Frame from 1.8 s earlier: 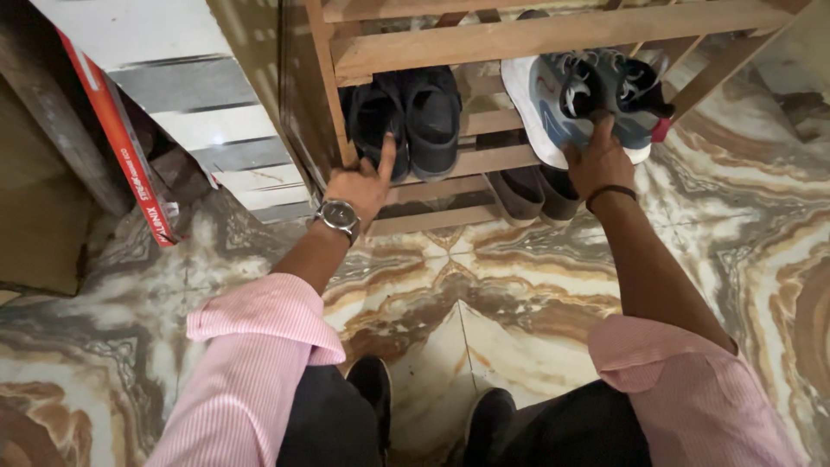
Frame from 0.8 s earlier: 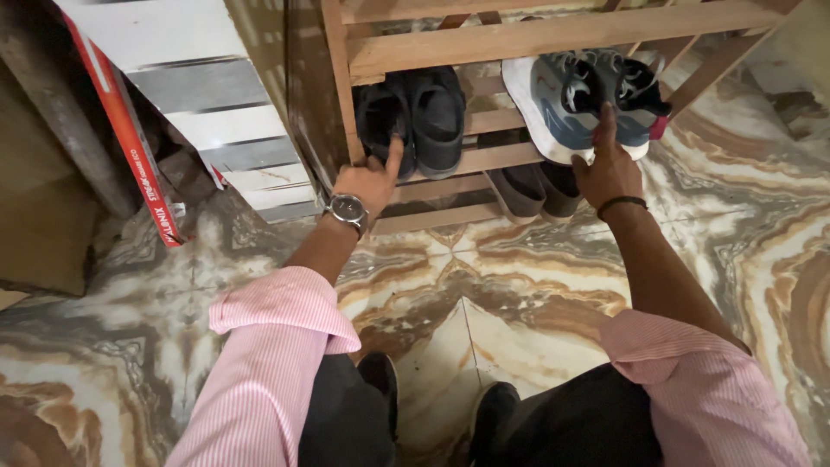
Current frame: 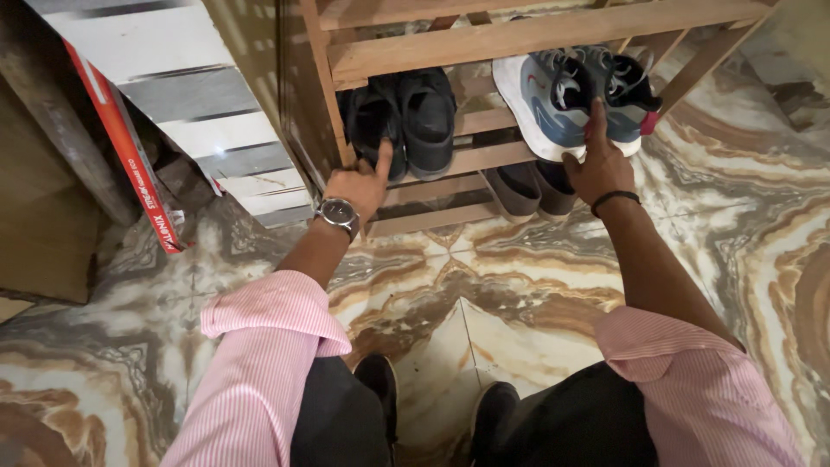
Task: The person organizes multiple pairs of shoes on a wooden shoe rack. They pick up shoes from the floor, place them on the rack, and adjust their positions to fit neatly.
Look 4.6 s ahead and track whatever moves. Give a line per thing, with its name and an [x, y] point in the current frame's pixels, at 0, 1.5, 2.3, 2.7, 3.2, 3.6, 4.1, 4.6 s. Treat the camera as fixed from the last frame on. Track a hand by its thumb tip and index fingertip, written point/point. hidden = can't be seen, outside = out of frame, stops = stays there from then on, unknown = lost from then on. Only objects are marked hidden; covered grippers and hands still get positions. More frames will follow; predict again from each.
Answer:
right hand: [567, 160]/[604, 99] [577, 138]/[613, 91] [566, 138]/[594, 109] [545, 122]/[579, 94] [429, 168]/[442, 138] [462, 139]/[494, 99] [589, 116]/[615, 114] [474, 175]/[485, 149]

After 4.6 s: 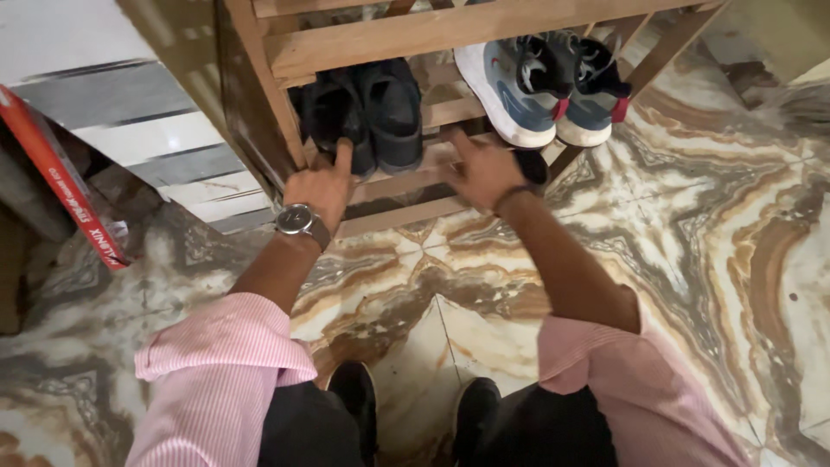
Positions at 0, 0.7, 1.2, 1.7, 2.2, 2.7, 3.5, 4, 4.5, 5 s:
black lace-up shoe: [336, 122] [361, 160] [376, 258] [354, 194] stops
black lace-up shoe: [392, 114] [430, 179] [431, 247] [396, 187] [390, 184] stops
brown loafer: [480, 173] [480, 173] [480, 173] [480, 173] [480, 173] [480, 166] [486, 175] [436, 217] [429, 234] [410, 154]
brown loafer: [529, 167] [529, 167] [529, 167] [529, 167] [529, 167] [521, 158] [525, 169] [482, 216] [494, 209] [483, 137]
left hand: [344, 175]/[340, 141] [382, 251]/[373, 235] [402, 308]/[388, 303] [359, 227]/[350, 217] [361, 237]/[338, 212] [474, 218]/[464, 200] [508, 181]/[490, 171] [447, 273]/[439, 265] [425, 317]/[416, 314] [401, 253]/[403, 251]
right hand: [438, 172]/[449, 143] [431, 262]/[448, 253] [441, 306]/[449, 299] [400, 220]/[411, 208] [420, 235]/[431, 210] [494, 199]/[503, 184] [513, 188]/[522, 182] [465, 269]/[477, 273] [462, 306]/[471, 310] [463, 234]/[476, 240]

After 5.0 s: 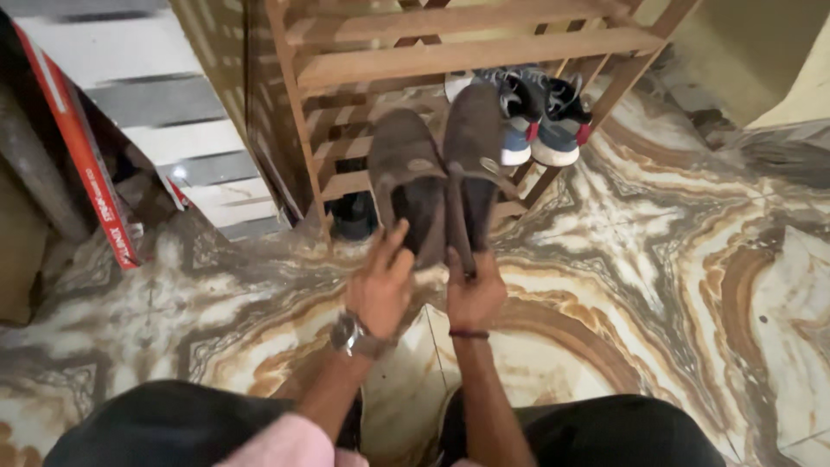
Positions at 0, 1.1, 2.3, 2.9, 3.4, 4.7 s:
blue and white sneaker: [512, 119] [512, 119] [509, 111] [510, 235] [478, 238] [467, 190]
blue and white sneaker: [556, 115] [556, 115] [566, 116] [559, 216] [517, 235] [505, 185]
brown loafer: [407, 184] [345, 146] [353, 145] stops
brown loafer: [472, 171] [405, 137] stops
left hand: [398, 267]/[400, 265] [362, 183]/[365, 158] [540, 160]/[526, 136] [505, 319]/[492, 305] [480, 297]/[469, 291] [430, 243]/[423, 225]
right hand: [454, 253]/[466, 259] [451, 204]/[459, 169] [551, 160]/[578, 135] [531, 286]/[540, 287] [516, 291]/[531, 273] [502, 212]/[511, 208]

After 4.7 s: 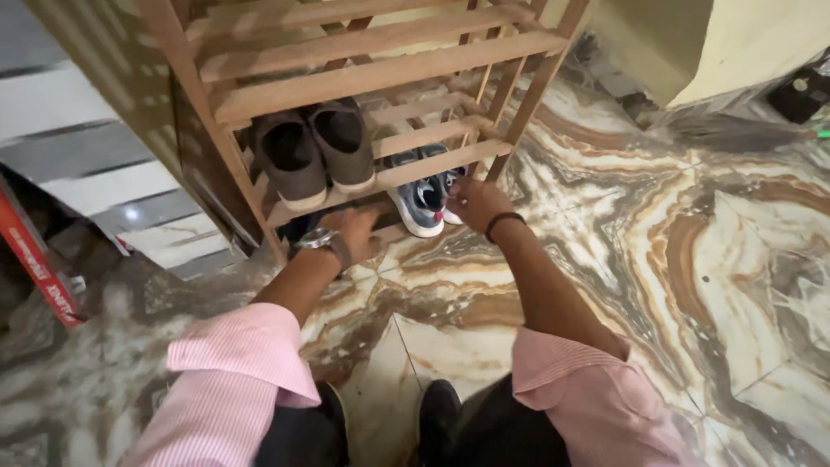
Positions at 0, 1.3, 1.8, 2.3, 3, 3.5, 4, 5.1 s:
black lace-up shoe: [298, 231] [306, 246] [371, 273] [484, 174] [441, 104] [430, 114] stops
black lace-up shoe: hidden [351, 241] [418, 266] [533, 139] [482, 101] [471, 102] stops
brown loafer: [289, 157] [289, 157] [289, 157] [289, 157] [289, 157] [289, 157] [289, 157] [341, 275]
brown loafer: [342, 143] [342, 143] [342, 143] [342, 143] [342, 143] [342, 143] [342, 143] [390, 263]
left hand: [380, 243]/[371, 226] [324, 265]/[310, 257] [403, 332]/[389, 329] [514, 246]/[499, 241] [473, 137]/[467, 125] [409, 244]/[407, 227] [334, 261]/[309, 234] [363, 340]/[355, 344]
right hand: [446, 204]/[456, 199] [350, 281]/[356, 269] [416, 327]/[427, 317] [541, 216]/[555, 204] [489, 129]/[504, 106] [423, 177]/[427, 174] [357, 259]/[366, 260] [389, 334]/[397, 331]

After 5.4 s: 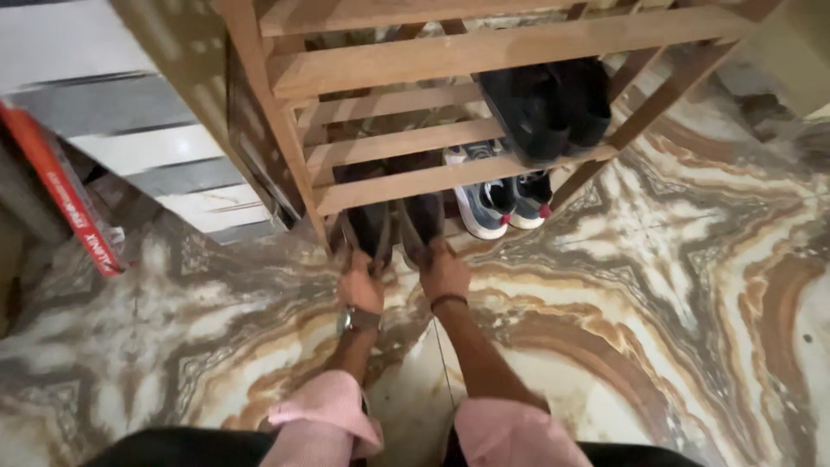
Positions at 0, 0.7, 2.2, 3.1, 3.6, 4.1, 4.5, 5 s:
black lace-up shoe: [524, 114] [524, 114] [524, 114] [524, 114] [524, 114] [524, 114] [550, 95] [532, 137]
black lace-up shoe: [582, 104] [582, 104] [582, 104] [582, 104] [582, 104] [582, 104] [614, 91] [587, 135]
blue and white sneaker: [479, 192] [479, 192] [479, 199] [381, 134] [362, 127] [366, 122] stops
blue and white sneaker: [528, 191] [528, 191] [529, 201] [453, 124] [426, 120] [433, 114] stops
left hand: [373, 274]/[367, 265] [399, 247]/[384, 242] [477, 223]/[477, 224] [400, 201]/[387, 176] [373, 180]/[354, 134] [453, 321]/[448, 288] [571, 161]/[566, 111] [535, 209]/[527, 188]
right hand: [423, 254]/[432, 247] [424, 237]/[437, 219] [515, 234]/[529, 232] [440, 186]/[460, 179] [417, 167]/[442, 130] [458, 291]/[471, 281] [600, 134]/[638, 104] [553, 199]/[581, 193]

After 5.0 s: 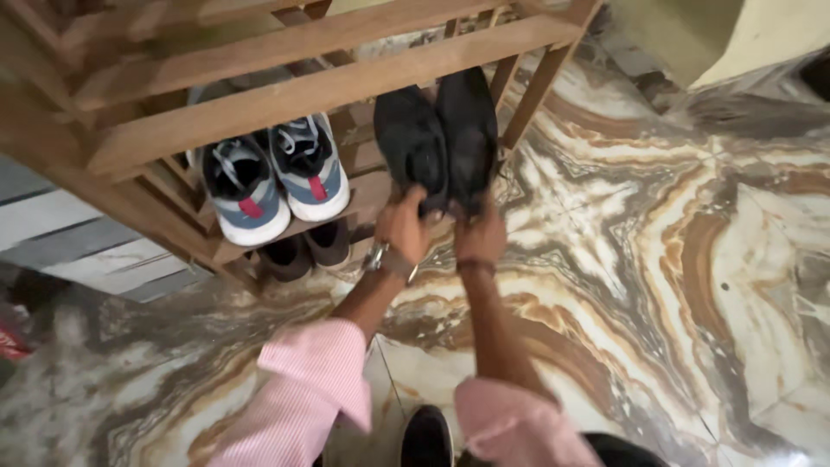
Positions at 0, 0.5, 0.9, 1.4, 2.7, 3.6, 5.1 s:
black lace-up shoe: [412, 149] [390, 302] [402, 200] [397, 182] stops
black lace-up shoe: [467, 137] [435, 298] [449, 193] [433, 175] stops
blue and white sneaker: [240, 182] [240, 182] [240, 182] [240, 182] [240, 182] [240, 182] [310, 282]
blue and white sneaker: [307, 162] [307, 162] [307, 162] [307, 162] [307, 162] [307, 162] [413, 306]
brown loafer: [283, 256] [283, 256] [283, 256] [283, 256] [375, 308] [424, 105] [396, 112]
brown loafer: [328, 241] [328, 241] [328, 241] [328, 241] [430, 312] [481, 95] [452, 99]
left hand: [436, 217]/[424, 198] [400, 368]/[392, 356] [417, 252]/[409, 241] [392, 251]/[384, 221] [381, 359]/[374, 350] [444, 148]/[445, 130] [328, 375]/[331, 352]
right hand: [454, 204]/[480, 192] [425, 351]/[438, 349] [454, 231]/[467, 221] [413, 227]/[430, 211] [419, 367]/[429, 356] [497, 127]/[506, 117] [415, 366]/[429, 339]

